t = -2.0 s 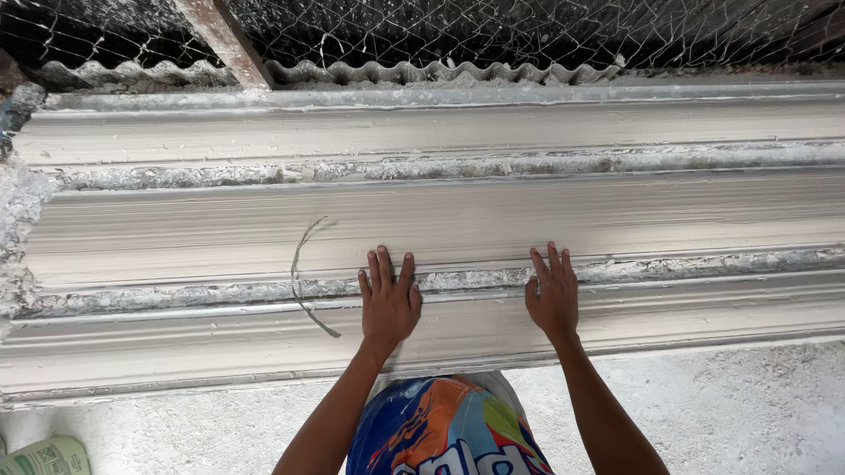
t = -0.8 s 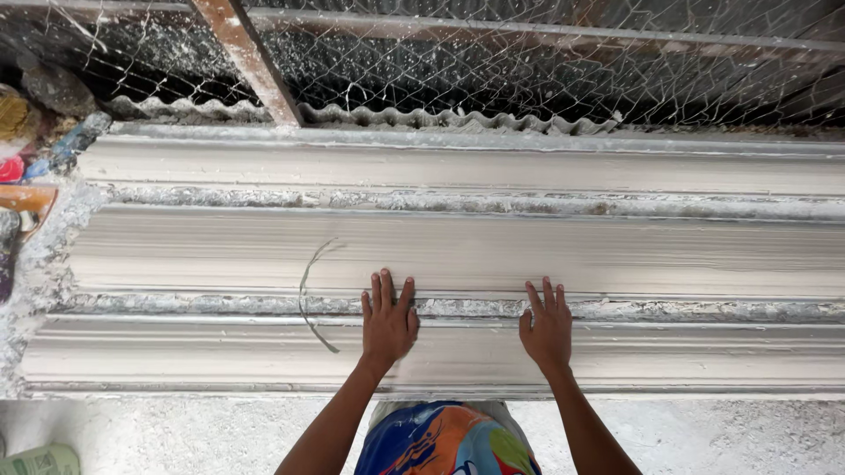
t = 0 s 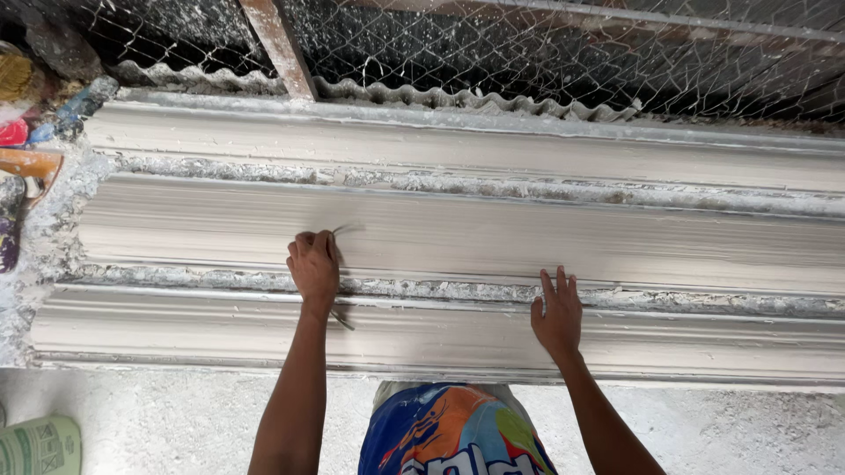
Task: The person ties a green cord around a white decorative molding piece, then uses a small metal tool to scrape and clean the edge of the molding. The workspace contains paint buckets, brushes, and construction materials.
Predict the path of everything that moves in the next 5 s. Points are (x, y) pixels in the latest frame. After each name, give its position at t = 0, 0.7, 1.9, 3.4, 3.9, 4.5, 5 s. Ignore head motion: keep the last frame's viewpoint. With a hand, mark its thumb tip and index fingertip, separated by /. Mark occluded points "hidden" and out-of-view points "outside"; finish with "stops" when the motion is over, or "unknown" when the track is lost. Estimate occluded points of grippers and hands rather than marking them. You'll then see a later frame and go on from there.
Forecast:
pale green cord: (317, 267) (516, 391) outside (471, 350) (491, 341) (467, 323) (426, 304)
left hand: (331, 238)/(328, 238) (537, 381)/(536, 381) outside (471, 333)/(476, 340) (489, 324)/(492, 324) (455, 308)/(454, 303) (420, 309)/(419, 292)
right hand: (536, 297)/(543, 268) (550, 380)/(545, 380) outside (479, 341)/(479, 330) (503, 321)/(500, 327) (466, 314)/(466, 315) (428, 304)/(430, 307)

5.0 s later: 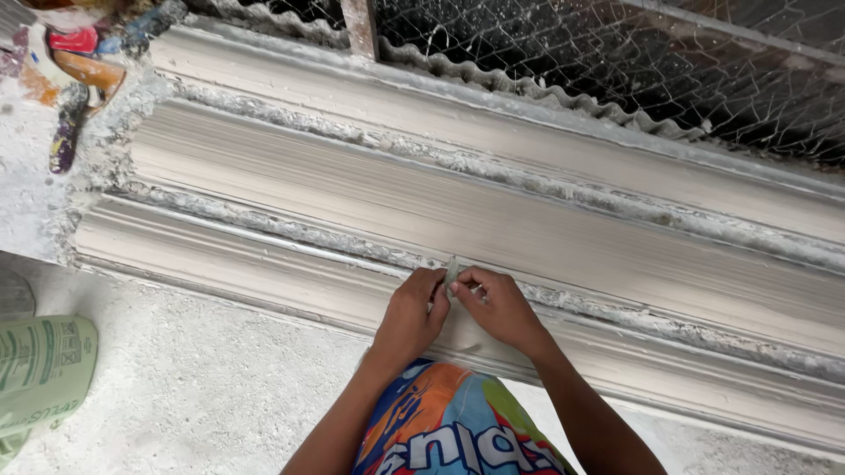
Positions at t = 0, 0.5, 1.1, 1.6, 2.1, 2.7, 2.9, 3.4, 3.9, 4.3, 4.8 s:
pale green cord: (450, 286) (398, 284) (362, 288) (471, 245) (607, 288) (399, 252) (402, 251) (402, 243) (554, 279) (412, 252) (405, 247)
thin green cord strand: hidden hidden hidden (336, 219) (320, 184) (306, 220) stops
thin green cord strand: hidden hidden hidden hidden hidden hidden hidden hidden (331, 221) (306, 208) (306, 208)
left hand: (444, 289)/(445, 273) (382, 272)/(382, 265) (345, 265)/(348, 259) (344, 224)/(347, 226) (319, 174)/(317, 178) (393, 227)/(398, 222) (396, 230)/(399, 226) (396, 235)/(394, 226) (305, 184)/(305, 185) (389, 232)/(396, 217) (393, 234)/(398, 228)
right hand: (452, 287)/(452, 290) (403, 267)/(406, 268) (353, 264)/(359, 265) (490, 236)/(478, 238) (662, 253)/(642, 257) (409, 237)/(412, 239) (413, 237)/(416, 242) (402, 239)/(407, 235) (656, 268)/(640, 278) (421, 247)/(418, 244) (416, 244)/(414, 247)

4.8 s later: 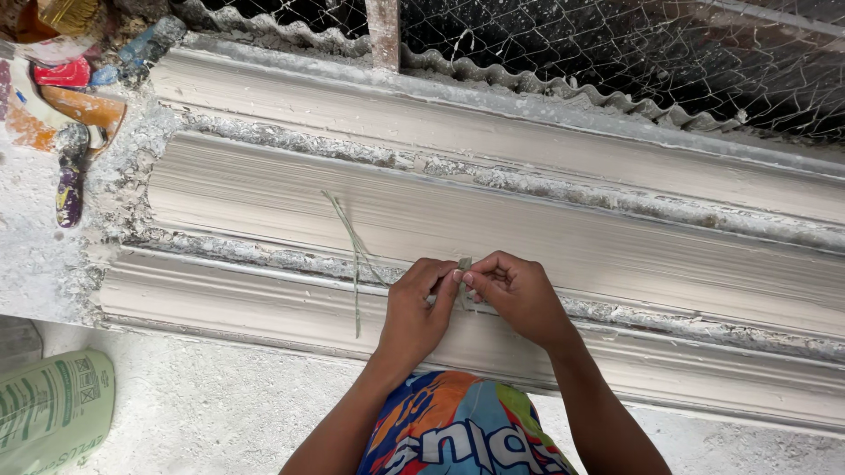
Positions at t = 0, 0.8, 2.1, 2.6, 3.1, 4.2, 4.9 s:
pale green cord: (463, 284) (453, 280) (448, 279) (456, 277) (443, 293) (473, 258) (484, 293)
left hand: (456, 276)/(458, 267) (442, 268)/(439, 259) (421, 277)/(444, 289) (457, 294)/(468, 312) (428, 313)/(444, 294) (463, 314)/(473, 300) (466, 293)/(468, 294)
right hand: (472, 278)/(468, 279) (459, 280)/(462, 275) (470, 265)/(455, 272) (471, 259)/(445, 260) (453, 302)/(452, 315) (471, 274)/(455, 275) (482, 294)/(481, 291)

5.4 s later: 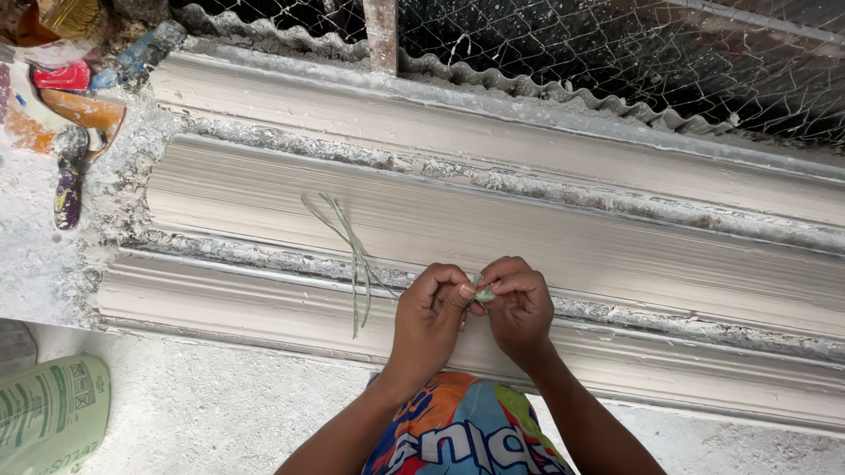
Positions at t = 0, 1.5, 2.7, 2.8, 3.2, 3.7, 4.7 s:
pale green cord: (481, 292) (479, 281) (494, 312) (490, 317) (482, 284) (427, 306) (500, 329)
left hand: (471, 286)/(472, 283) (482, 288)/(478, 285) (468, 312)/(461, 334) (460, 316)/(454, 336) (454, 289)/(476, 285) (408, 275)/(420, 265) (471, 341)/(485, 329)
right hand: (485, 292)/(500, 285) (482, 295)/(487, 288) (524, 306)/(525, 326) (522, 305)/(523, 323) (515, 280)/(513, 280) (468, 324)/(479, 323) (517, 299)/(521, 299)

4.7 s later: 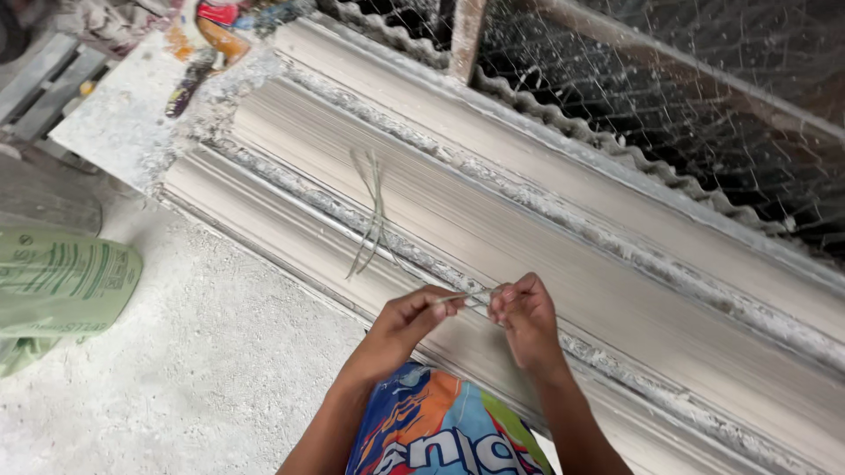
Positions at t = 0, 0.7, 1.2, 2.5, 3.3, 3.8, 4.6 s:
pale green cord: (473, 296) (473, 303) (519, 282) stops
thin green cord strand: (387, 237) (387, 237) (382, 229) (497, 280) (479, 303) (487, 265) (452, 248)
left hand: (445, 306)/(462, 303) (464, 263)/(455, 257) (390, 262)/(399, 250) (488, 295)/(493, 297) (457, 307)/(476, 298) (462, 280)/(463, 278) (422, 297)/(421, 297)
right hand: (504, 296)/(509, 300) (486, 321)/(491, 322) (538, 253)/(530, 255) (509, 279)/(485, 276) (479, 316)/(473, 326) (473, 281)/(458, 273) (437, 315)/(432, 314)

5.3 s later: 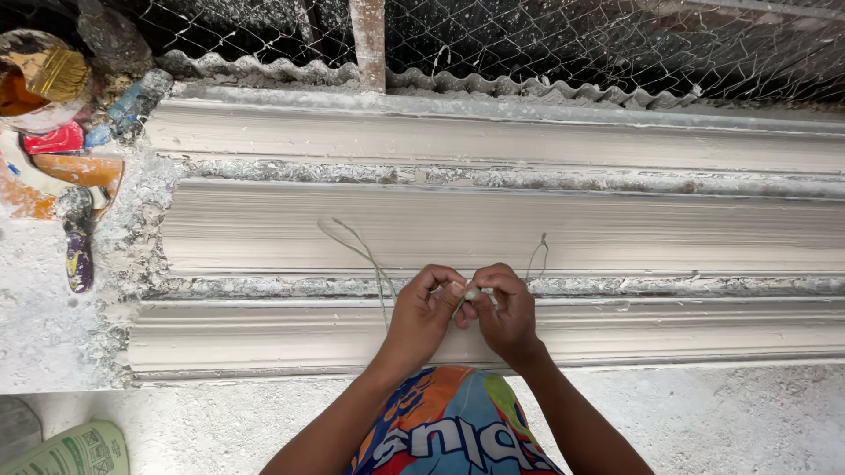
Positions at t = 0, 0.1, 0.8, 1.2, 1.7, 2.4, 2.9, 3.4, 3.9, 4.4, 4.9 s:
thin green cord strand: (471, 293) (474, 297) (472, 287) (469, 280) (464, 299) (489, 285) (473, 286) (489, 306) (508, 321) (447, 289) (492, 303)
left hand: (458, 285)/(459, 284) (464, 287)/(463, 286) (466, 293)/(472, 289) (467, 285)/(467, 288) (481, 296)/(479, 286) (469, 297)/(475, 307) (461, 296)/(474, 291) (479, 330)/(493, 322) (490, 345)/(500, 352) (440, 263)/(434, 258) (481, 334)/(484, 336)
right hand: (472, 293)/(476, 283) (478, 296)/(487, 288) (477, 288)/(477, 277) (475, 290)/(475, 283) (489, 293)/(487, 288) (493, 289)/(489, 301) (502, 284)/(488, 281) (517, 292)/(517, 295) (520, 290)/(522, 293) (470, 320)/(476, 317) (511, 289)/(513, 289)

